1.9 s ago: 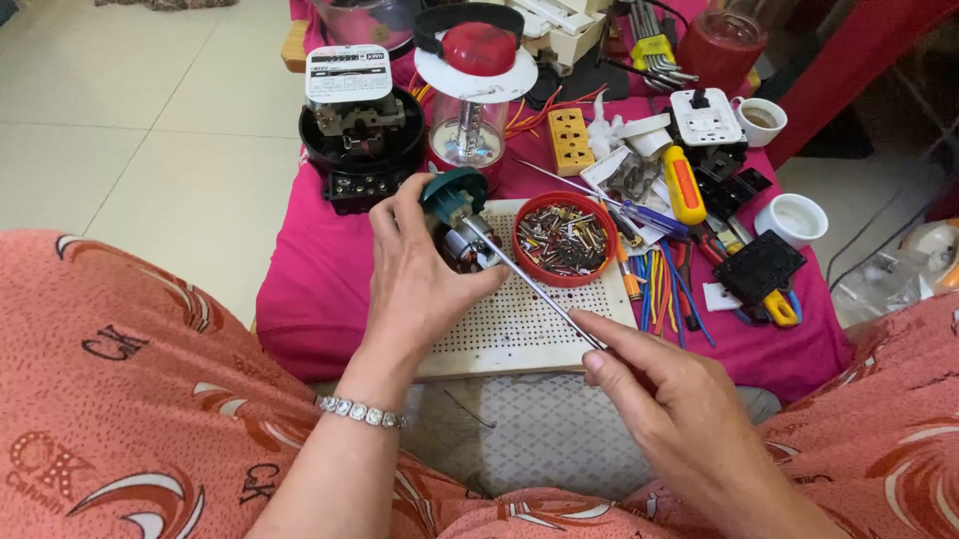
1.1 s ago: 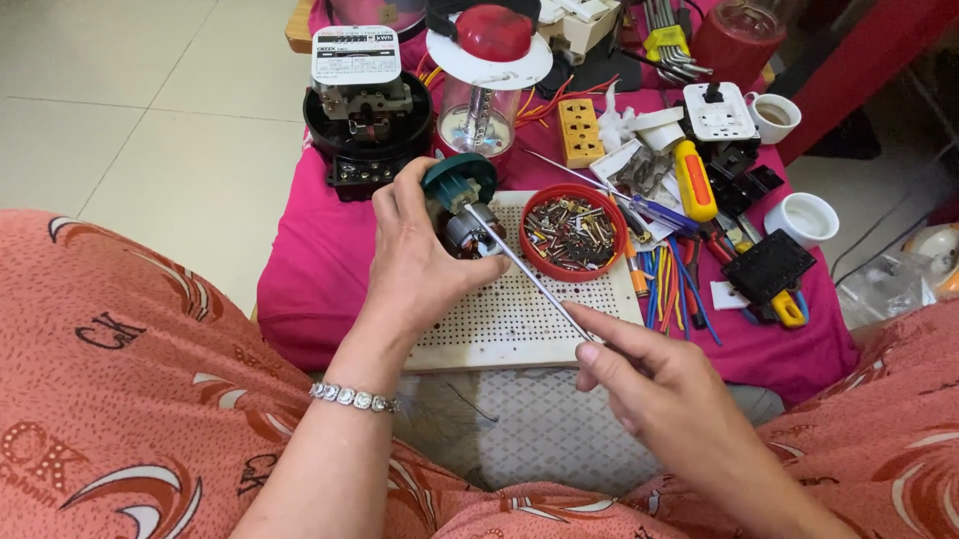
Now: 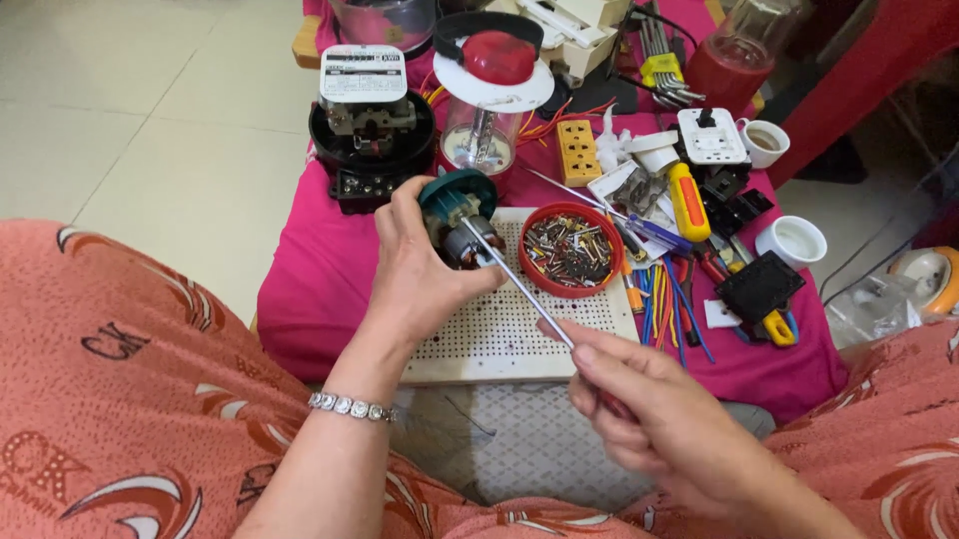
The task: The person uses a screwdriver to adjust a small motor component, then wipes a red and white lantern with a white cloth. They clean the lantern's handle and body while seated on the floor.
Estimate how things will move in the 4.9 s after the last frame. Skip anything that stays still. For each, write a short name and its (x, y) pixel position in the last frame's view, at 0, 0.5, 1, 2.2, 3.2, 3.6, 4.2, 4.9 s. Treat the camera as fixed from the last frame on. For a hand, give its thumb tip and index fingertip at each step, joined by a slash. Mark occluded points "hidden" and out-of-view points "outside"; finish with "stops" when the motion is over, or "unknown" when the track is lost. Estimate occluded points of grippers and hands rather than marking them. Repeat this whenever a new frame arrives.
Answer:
small motor with green base: (462, 220) (450, 228) (500, 253) (414, 216) (429, 222) (431, 222) (440, 220) (449, 228)
long screwdriver with red handle: (548, 317) (579, 273) (566, 254) (552, 308) (561, 297) (562, 300) (565, 311) (570, 316)
left hand: (500, 272)/(425, 180) (446, 222)/(413, 205) (516, 242)/(449, 213) (466, 237)/(352, 201) (484, 253)/(367, 194) (486, 255)/(369, 193) (488, 263)/(387, 185) (491, 273)/(392, 189)
right hand: (584, 353)/(543, 323) (573, 299)/(564, 313) (562, 249)/(552, 255) (579, 370)/(565, 307) (585, 357)/(573, 304) (585, 356)/(573, 305) (594, 347)/(571, 309) (617, 345)/(576, 314)

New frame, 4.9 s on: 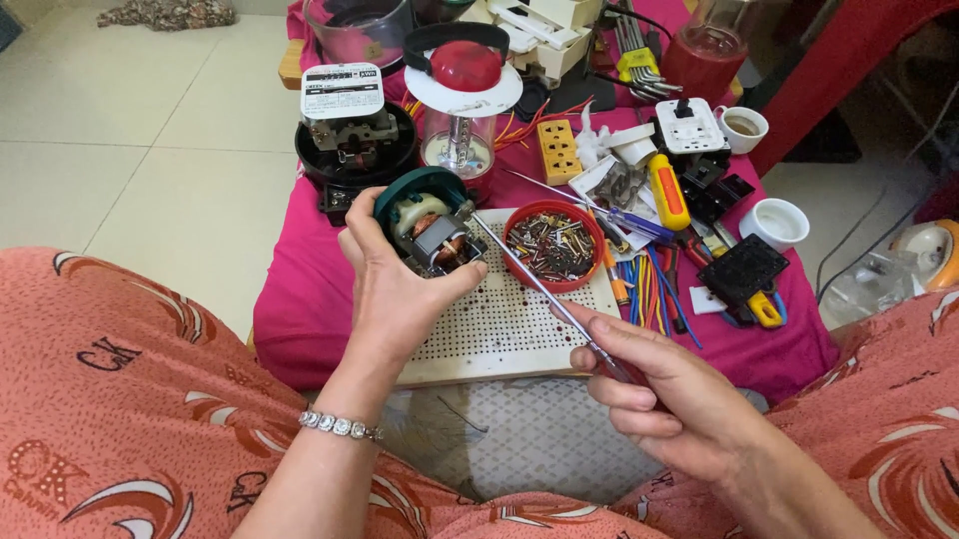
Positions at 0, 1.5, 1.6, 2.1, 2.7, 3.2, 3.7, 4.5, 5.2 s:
small motor with green base: (429, 223) (467, 235) (465, 235) (319, 258) (332, 250) (319, 259) stops
long screwdriver with red handle: (557, 304) (547, 252) (545, 251) (524, 274) (526, 276) (595, 266) (602, 189) (607, 224) (607, 224)
crumpled white cloth: (592, 139) (592, 139) (592, 139) (592, 139) (592, 139) (592, 139) (592, 139) (592, 139) (594, 104)
left hand: (478, 267)/(378, 191) (373, 215)/(487, 227) (372, 215)/(488, 228) (285, 213)/(263, 265) (296, 214)/(286, 241) (416, 220)/(348, 171) (495, 266)/(464, 231) (487, 246)/(475, 213) (491, 241)/(483, 211)
right hand: (603, 328)/(564, 302) (554, 327)/(538, 301) (552, 329)/(535, 300) (541, 345)/(523, 315) (541, 344)/(526, 316) (581, 305)/(573, 283) (618, 222)/(622, 202) (603, 153)/(584, 145) (649, 105)/(653, 97)

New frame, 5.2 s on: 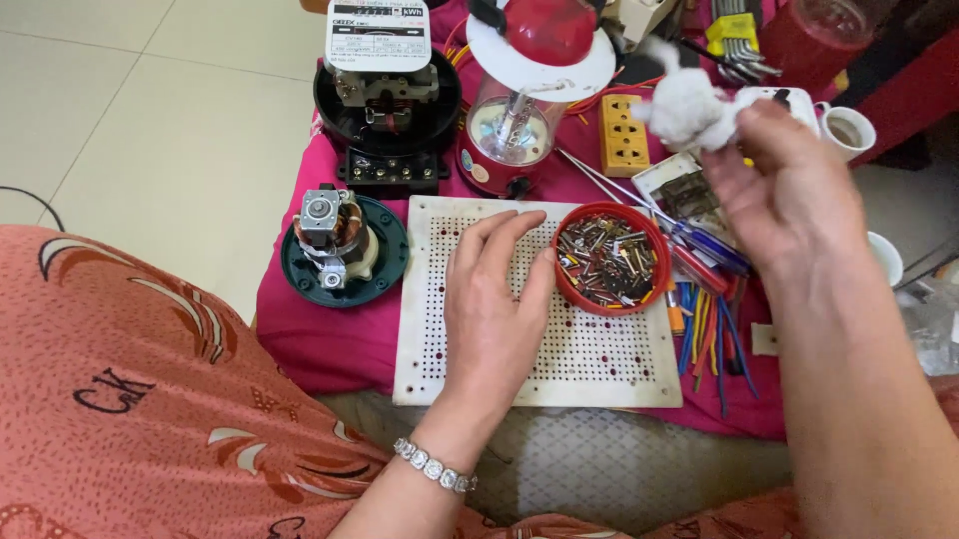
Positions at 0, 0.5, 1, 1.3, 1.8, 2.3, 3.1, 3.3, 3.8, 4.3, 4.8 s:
crumpled white cloth: (689, 108) (612, 268) (765, 225) (764, 230) (758, 222) (751, 218) (756, 220) (754, 221) (747, 221) (745, 223) (736, 228)
red bowl of screws: (610, 259) (610, 259) (609, 264) (596, 262) (608, 221) (621, 160) (627, 147) (627, 145) (647, 132) (648, 131) (638, 130)
left hand: (547, 259)/(542, 221) (589, 270)/(584, 244) (573, 275)/(564, 256) (559, 272)/(545, 245) (575, 234)/(549, 215) (599, 175)/(587, 168) (601, 168)/(583, 155) (601, 169)/(595, 147) (621, 153)/(584, 127) (621, 145)/(612, 143) (616, 139)/(593, 138)
right hand: (752, 118)/(753, 106) (655, 236)/(631, 216) (767, 212)/(771, 198) (775, 214)/(763, 202) (770, 210)/(759, 201) (755, 209)/(739, 200) (755, 212)/(740, 203) (752, 214)/(736, 206) (747, 214)/(730, 205) (738, 217)/(726, 209) (732, 221)/(715, 213)

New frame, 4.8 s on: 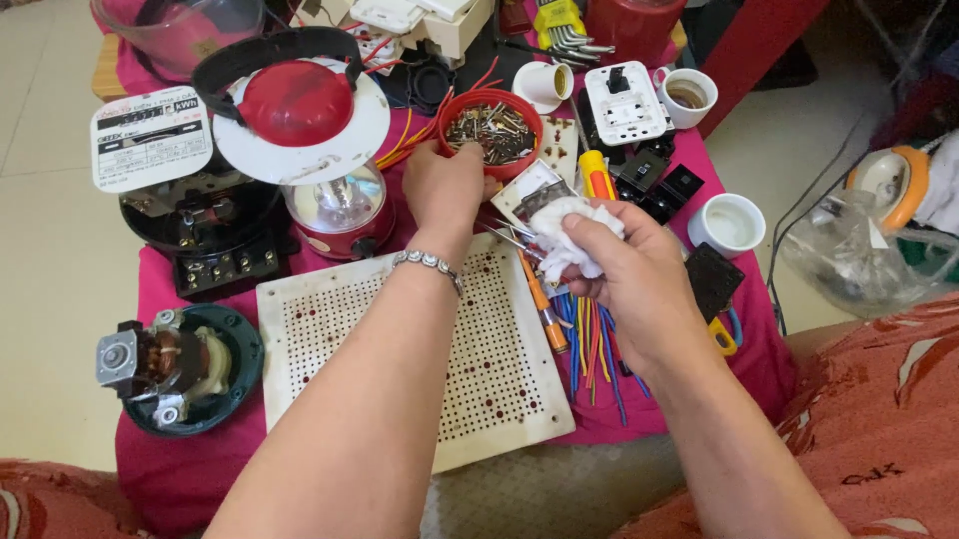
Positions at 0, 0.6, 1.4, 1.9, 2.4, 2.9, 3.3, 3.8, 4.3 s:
crumpled white cloth: (571, 237) (567, 245) (577, 234) (553, 244) (535, 205) (559, 208) (582, 211) (615, 216) (759, 212)
red bowl of screws: (490, 133) (479, 143) (480, 148) (480, 148) (487, 137) hidden hidden hidden (318, 226)
red and white lantern: (312, 144) (312, 144) (317, 139) (253, 165) (350, 280) (355, 278) (358, 280) (371, 287) (409, 289)
left hand: (466, 150)/(452, 150) (457, 168)/(438, 150) (386, 172)/(273, 125) (334, 202)/(269, 147) (408, 348)/(344, 258) (419, 346)/(342, 258) (424, 351)/(342, 255) (439, 358)/(380, 274) (468, 370)/(400, 275)
right hand: (579, 221)/(569, 212) (572, 228)/(563, 218) (586, 222)/(579, 211) (548, 185)/(562, 211) (532, 156)/(553, 194) (487, 179)/(526, 198) (461, 188)/(478, 192) (633, 215)/(616, 180) (767, 218)/(777, 197)

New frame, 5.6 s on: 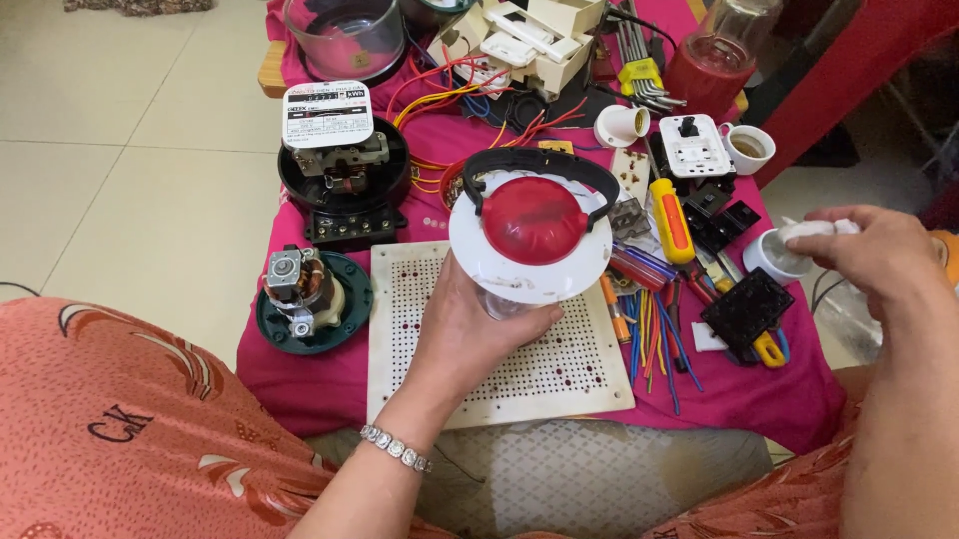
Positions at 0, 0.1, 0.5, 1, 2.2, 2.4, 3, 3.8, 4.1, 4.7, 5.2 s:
crumpled white cloth: (809, 235) (809, 234) (821, 229) (830, 221) (797, 228) (792, 229) hidden hidden (718, 202) (635, 258) (624, 293)
left hand: (556, 317)/(499, 230) (555, 317)/(502, 230) (557, 318)/(501, 228) (556, 322)/(502, 231) (558, 322)/(499, 228) (557, 322)/(499, 228) (557, 321)/(500, 228) (557, 321)/(500, 230) (560, 321)/(495, 213) (577, 297)/(526, 210) (571, 299)/(523, 210)
right hand: (795, 250)/(816, 222) (807, 250)/(817, 225) (825, 231)/(836, 224) (813, 234)/(818, 223) (819, 190)/(816, 214) (800, 197)/(793, 197) (857, 172)/(823, 219) (806, 163)/(775, 219) (720, 200)/(708, 155) (630, 251)/(635, 229) (616, 280)/(621, 266)

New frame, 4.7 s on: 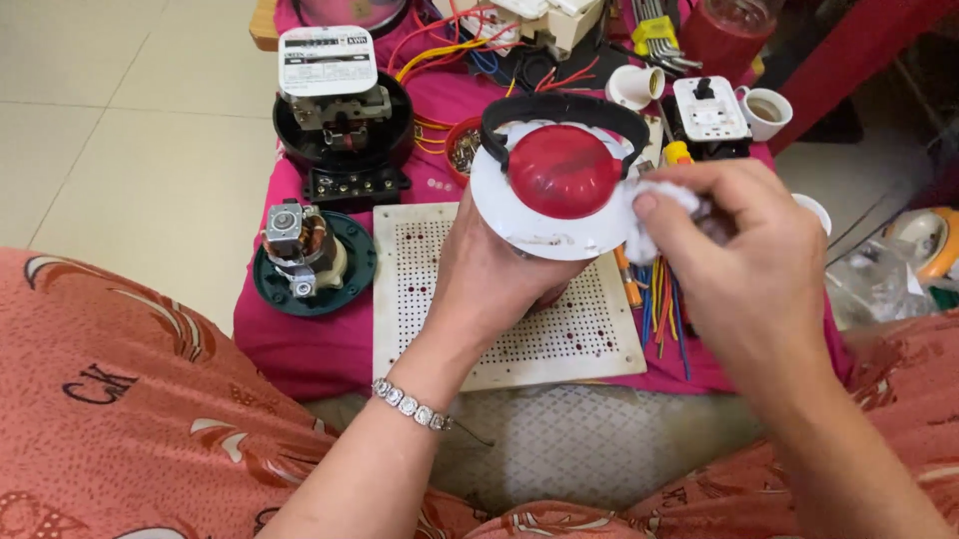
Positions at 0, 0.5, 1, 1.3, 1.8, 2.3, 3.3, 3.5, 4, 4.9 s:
crumpled white cloth: (656, 214) (644, 251) (660, 204) (657, 213) (646, 236) (577, 173) (613, 160) (619, 146) (595, 132) (562, 179)
right hand: (652, 206)/(658, 184) (637, 237)/(641, 223) (648, 197)/(677, 173) (652, 203)/(673, 176) (641, 227)/(657, 206) (572, 201)/(559, 181) (606, 160)/(607, 140) (618, 144)/(616, 140) (592, 137)/(576, 122) (562, 211)/(548, 177)

